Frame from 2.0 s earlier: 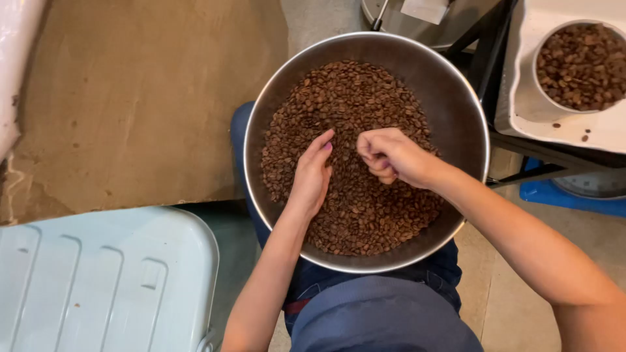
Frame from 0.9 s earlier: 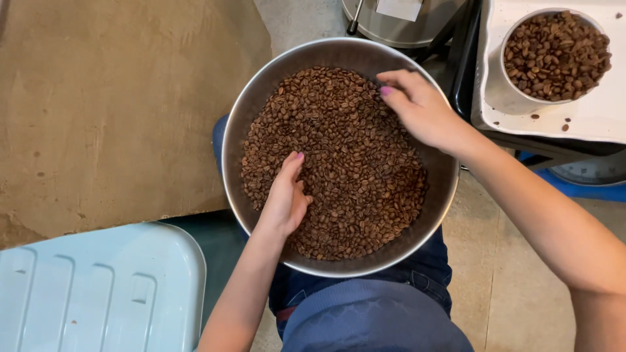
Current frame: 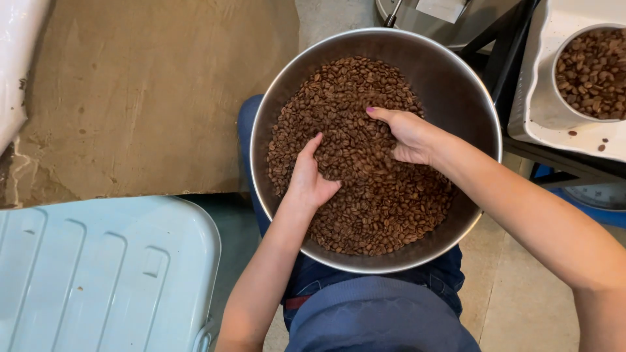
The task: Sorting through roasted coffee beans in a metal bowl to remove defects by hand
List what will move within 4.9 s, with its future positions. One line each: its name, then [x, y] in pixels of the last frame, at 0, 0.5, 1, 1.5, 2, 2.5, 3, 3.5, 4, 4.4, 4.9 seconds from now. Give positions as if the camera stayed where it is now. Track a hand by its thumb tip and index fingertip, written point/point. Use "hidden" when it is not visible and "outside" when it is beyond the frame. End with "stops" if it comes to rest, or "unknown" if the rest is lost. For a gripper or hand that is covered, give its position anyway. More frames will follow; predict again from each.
right hand: [370, 112]/[356, 124] [361, 117]/[352, 105] [380, 134]/[367, 128] [357, 152]/[346, 154] [349, 163]/[348, 162] [393, 131]/[381, 133] [407, 132]/[386, 132] [349, 118]/[338, 113] [341, 117]/[335, 117] [372, 112]/[364, 110] [386, 138]/[369, 145]

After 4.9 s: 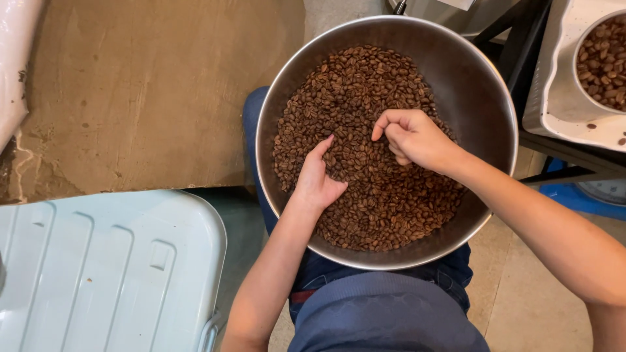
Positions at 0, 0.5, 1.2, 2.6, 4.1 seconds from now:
left hand: [337, 126]/[351, 135] [337, 128]/[351, 134] [335, 131]/[350, 135] [332, 130]/[349, 137] [330, 132]/[337, 146]
right hand: [393, 134]/[376, 141] [388, 156]/[379, 155] [376, 157]/[367, 153] [391, 158]/[382, 157] [372, 167]/[367, 166]

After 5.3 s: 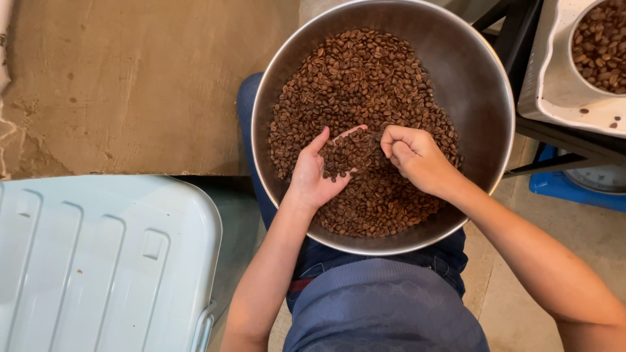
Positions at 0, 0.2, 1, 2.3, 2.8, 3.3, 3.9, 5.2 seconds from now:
left hand: [328, 126]/[357, 127] [327, 130]/[356, 130] [326, 132]/[358, 130] [323, 124]/[359, 123] [322, 147]/[327, 129] [326, 142]/[349, 140] [363, 120]/[351, 141] [345, 142]/[363, 143]
right hand: [400, 150]/[387, 160] [375, 159]/[361, 163] [344, 167]/[332, 164] [409, 135]/[404, 142] [435, 147]/[418, 158] [407, 146]/[393, 145] [416, 147]/[402, 148] [425, 160]/[417, 149]

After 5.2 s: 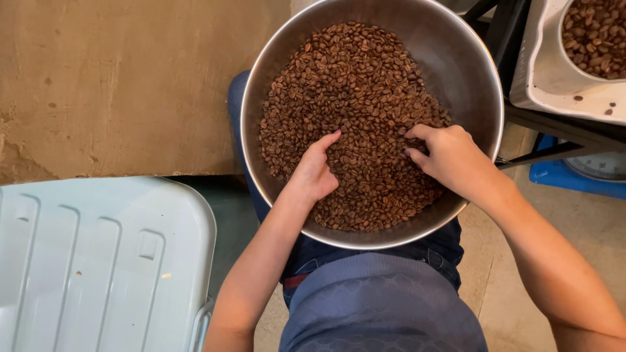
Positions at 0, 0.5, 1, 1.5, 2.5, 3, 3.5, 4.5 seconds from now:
left hand: [338, 136]/[356, 137] [338, 137]/[357, 139] [340, 138]/[358, 138] [340, 138]/[357, 138] [342, 138]/[354, 141] [334, 128]/[344, 126] [343, 87]/[332, 102] [324, 106]/[344, 105]
right hand: [418, 152]/[410, 141] [405, 144]/[397, 139] [393, 139]/[381, 134] [390, 136]/[381, 131] [402, 150]/[392, 147] [417, 142]/[409, 136] [428, 127]/[423, 120] [399, 116]/[396, 116]

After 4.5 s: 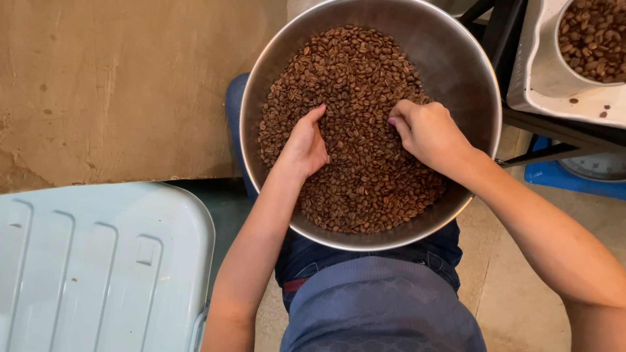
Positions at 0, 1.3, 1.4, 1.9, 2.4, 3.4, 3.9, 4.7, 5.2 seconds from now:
left hand: [323, 108]/[342, 107] [327, 114]/[347, 115] [327, 114]/[347, 115] [327, 115]/[347, 114] [327, 114]/[349, 116] [328, 121]/[348, 123] [329, 126]/[348, 127] [334, 122]/[343, 129] [332, 122]/[341, 131]
right hand: [397, 118]/[395, 118] [361, 158]/[356, 155] [361, 158]/[355, 154] [358, 158]/[350, 152] [354, 158]/[345, 151] [387, 148]/[377, 159] [394, 148]/[385, 159] [378, 146]/[366, 143] [366, 167]/[357, 162]

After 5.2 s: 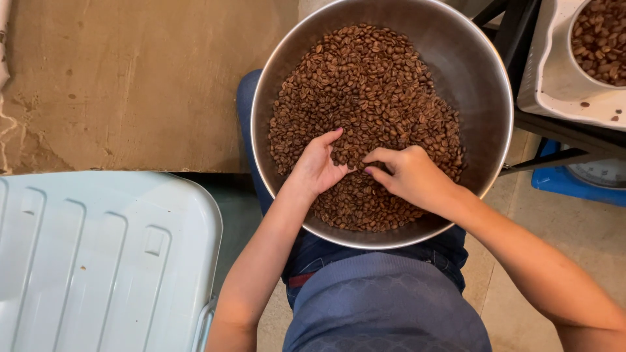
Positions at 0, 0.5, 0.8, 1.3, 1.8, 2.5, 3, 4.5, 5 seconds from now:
left hand: [343, 122]/[351, 131] [345, 123]/[350, 130] [346, 121]/[351, 129] [349, 113]/[343, 124] [340, 128]/[358, 124] [322, 130]/[328, 121] outside/[475, 328] [318, 88]/[337, 86] [318, 90]/[344, 86]
right hand: [376, 168]/[367, 163] [367, 168]/[362, 167] [370, 165]/[366, 169] [410, 162]/[401, 171] outside [455, 91]/[439, 80] [370, 148]/[365, 113] [389, 38]/[366, 37] [367, 62]/[359, 63]

